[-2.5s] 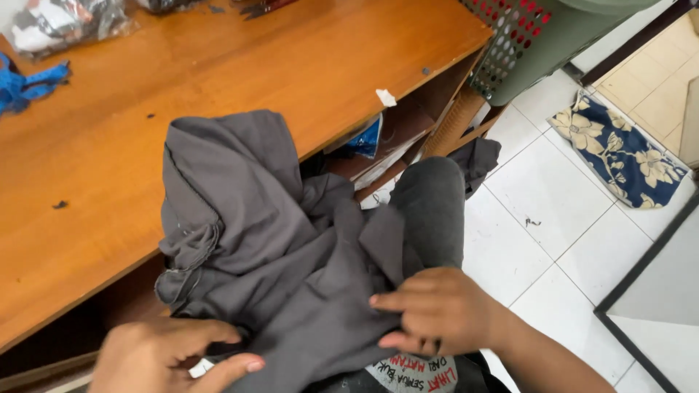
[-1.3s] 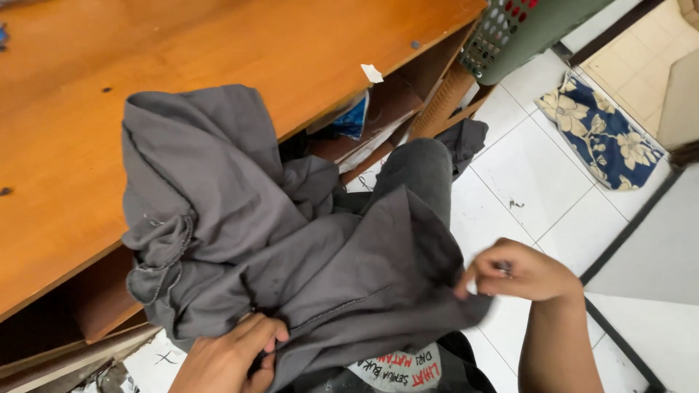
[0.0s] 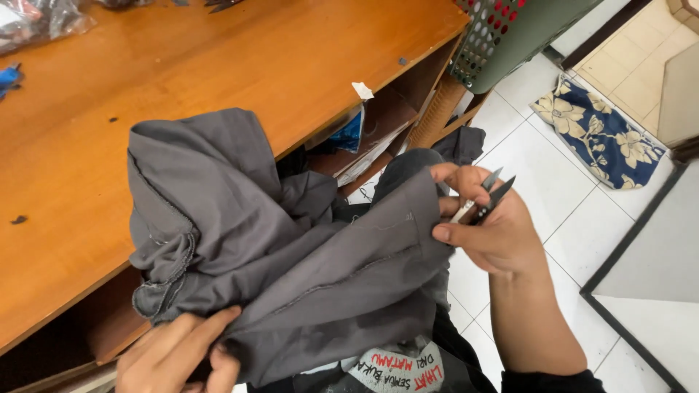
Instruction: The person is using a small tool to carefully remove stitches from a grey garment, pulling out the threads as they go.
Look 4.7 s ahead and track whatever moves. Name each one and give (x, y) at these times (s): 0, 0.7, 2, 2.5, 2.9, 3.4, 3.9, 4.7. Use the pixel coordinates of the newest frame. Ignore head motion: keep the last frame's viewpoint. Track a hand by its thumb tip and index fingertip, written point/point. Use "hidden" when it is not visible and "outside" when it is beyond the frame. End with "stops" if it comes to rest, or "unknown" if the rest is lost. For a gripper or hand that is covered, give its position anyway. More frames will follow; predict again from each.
grey garment: (268, 251) (250, 247) (256, 243) (246, 236) (253, 240) (252, 241) (251, 243) (252, 247)
black thread snips: (481, 202) (458, 240) (430, 224) (435, 235) (438, 269) (437, 264) (432, 297) (427, 286)
left hand: (210, 343)/(240, 312) (364, 267)/(367, 269) (333, 269)/(335, 280) (319, 260)/(322, 243) (362, 271)/(361, 268) (304, 276)/(312, 281) (351, 270)/(356, 268) (353, 286)/(351, 286)
right hand: (438, 231)/(481, 208) (410, 262)/(455, 247) (394, 248)/(436, 226) (394, 236)/(440, 235) (393, 263)/(434, 277) (397, 257)/(438, 271) (387, 282)/(424, 298) (386, 276)/(424, 288)

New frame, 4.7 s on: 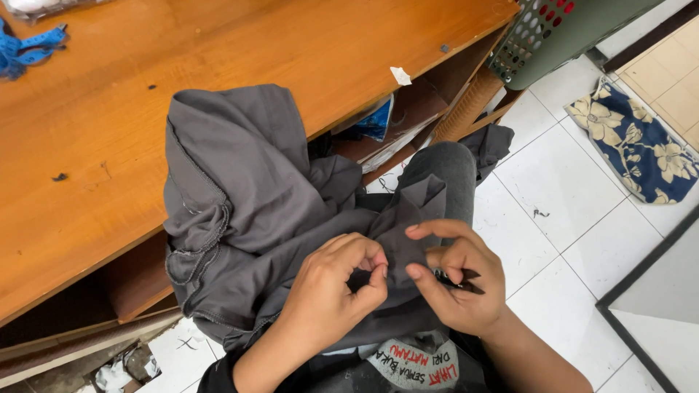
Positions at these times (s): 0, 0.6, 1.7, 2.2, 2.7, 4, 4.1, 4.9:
black thread snips: (459, 281) (468, 296) (465, 286) (459, 289) (457, 284) (438, 284) (438, 284) hidden
left hand: (381, 273)/(379, 272) (390, 271)/(395, 272) (390, 264)/(399, 252) (373, 266)/(378, 269) (348, 283)/(369, 274) (353, 271)/(374, 277) stops
right hand: (416, 266)/(456, 282) (428, 270)/(457, 296) (425, 269)/(452, 289) (418, 273)/(448, 292) (416, 267)/(449, 288) (397, 283)/(400, 264) (397, 283)/(400, 263) (397, 276)/(399, 268)

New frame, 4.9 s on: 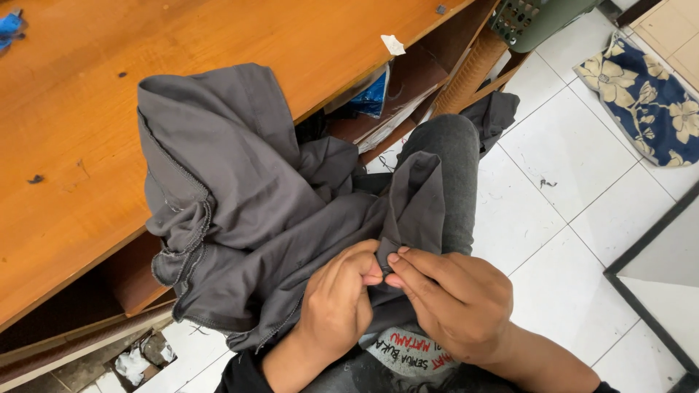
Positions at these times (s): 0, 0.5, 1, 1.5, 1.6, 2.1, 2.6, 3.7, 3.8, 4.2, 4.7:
grey garment: (275, 210) (275, 211) (274, 211) (268, 209) (268, 210) (269, 208) (266, 208) (274, 191) (274, 192) (274, 201) (274, 201)
black thread snips: hidden hidden hidden hidden hidden (436, 275) (430, 270) (428, 310) (433, 262) (421, 259) (440, 253)
left hand: (352, 267)/(372, 274) (355, 265)/(366, 273) (361, 260)/(368, 268) (362, 256)/(370, 265) (359, 256)/(367, 269) (363, 275)/(381, 273) (363, 280)/(382, 273) (324, 233)/(302, 231) (316, 237)/(296, 234) (305, 252)/(302, 239) (328, 256)/(322, 216)
right hand: (393, 270)/(395, 260) (386, 278)/(392, 262) (389, 271)/(400, 252) (392, 274)/(395, 251) (391, 280)/(394, 259) (402, 279)/(393, 270) (398, 273)/(409, 282) (394, 313)/(385, 298) (401, 261)/(387, 242) (382, 263)/(377, 256) (403, 243)/(396, 238)

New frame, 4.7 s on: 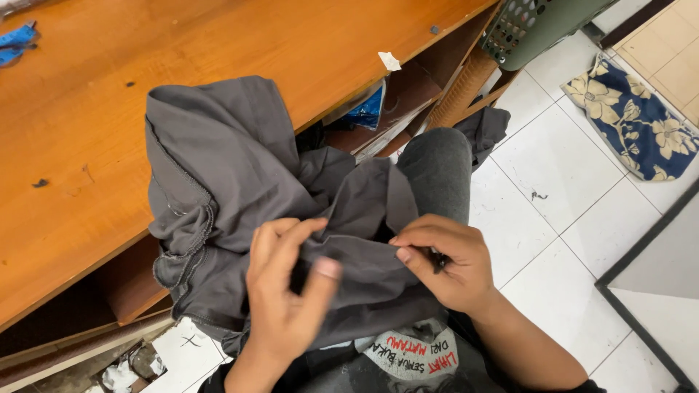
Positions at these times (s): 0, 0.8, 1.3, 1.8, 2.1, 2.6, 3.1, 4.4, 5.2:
grey garment: (278, 207) (279, 216) (271, 202) (277, 224) (275, 225) (279, 227) (273, 228) (281, 226) (279, 225)
black thread snips: (436, 259) (417, 256) (464, 264) (451, 265) (435, 289) (471, 260) (446, 265) (438, 287) (529, 234)
left hand: (330, 261)/(324, 223) (315, 251)/(321, 264) (311, 248)/(318, 228) (349, 243)/(362, 267) (376, 276)/(370, 274) (305, 290)/(258, 309) (399, 304)/(389, 305) (360, 311)/(383, 269) (350, 307)/(384, 265)
right hand: (400, 250)/(394, 244) (388, 255)/(394, 261) (430, 264)/(427, 270) (411, 265)/(412, 274) (404, 319)/(411, 298) (433, 261)/(426, 261) (405, 256)/(412, 271) (398, 273)/(395, 264) (520, 201)/(542, 171)

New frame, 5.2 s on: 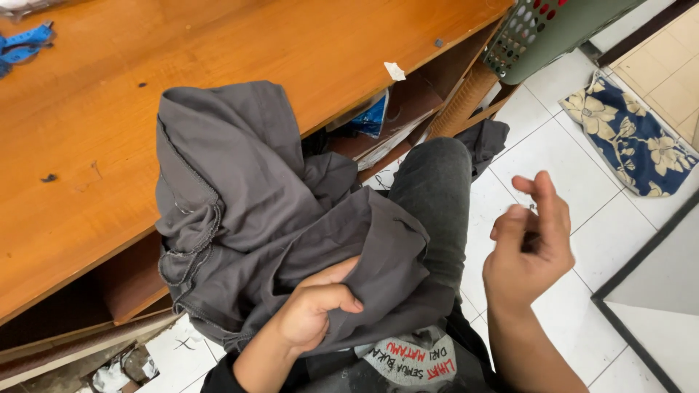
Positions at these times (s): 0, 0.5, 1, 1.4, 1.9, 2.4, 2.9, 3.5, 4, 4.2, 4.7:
black thread snips: (531, 238) (441, 251) (450, 261) (501, 228) (428, 276) (461, 357) (470, 317) (414, 319) (435, 337) (469, 305) (446, 305)
left hand: (353, 306)/(387, 267) (364, 325)/(395, 270) (325, 338)/(365, 254) (321, 334)/(361, 258) (331, 380)/(362, 374) (363, 281)/(370, 275) (296, 270)/(334, 256) (376, 306)/(389, 267) (377, 348)/(395, 283) (337, 293)/(381, 275) (377, 315)/(404, 277)
right hand: (523, 206)/(545, 178) (397, 250)/(397, 249) (416, 291)/(405, 236) (469, 233)/(478, 235) (385, 284)/(379, 275) (424, 327)/(419, 359) (413, 322)/(400, 295) (374, 335)/(362, 294) (396, 316)/(383, 316) (444, 296)/(433, 294) (425, 304)/(398, 290)

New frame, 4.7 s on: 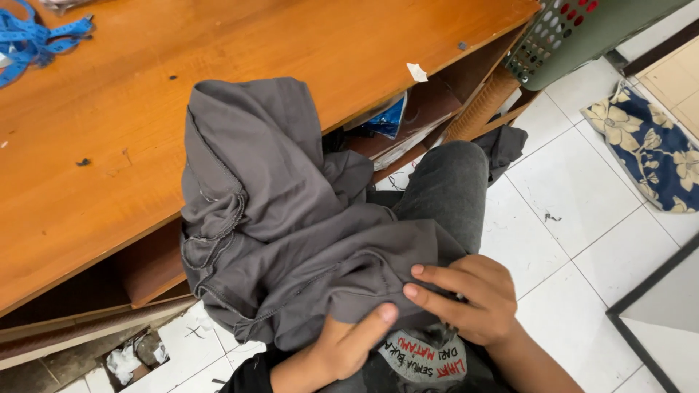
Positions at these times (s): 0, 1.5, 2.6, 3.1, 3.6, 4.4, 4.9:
grey garment: (306, 218) (310, 197) (320, 214) (325, 211) (322, 208) (324, 202) (323, 201)
black thread snips: (459, 299) (461, 242) (597, 216) (489, 241) (450, 238) (380, 233) (399, 244)
left hand: (390, 305)/(417, 271) (344, 223)/(343, 233) (315, 230)/(300, 196) (335, 278)/(329, 240) (333, 272)/(328, 241) (338, 268)/(324, 234) (338, 255)/(334, 255)
right hand: (437, 297)/(411, 283) (423, 238)/(425, 225) (595, 202)/(602, 204) (459, 254)/(456, 228) (601, 218)/(682, 220) (358, 240)/(362, 236) (364, 254)/(365, 239)

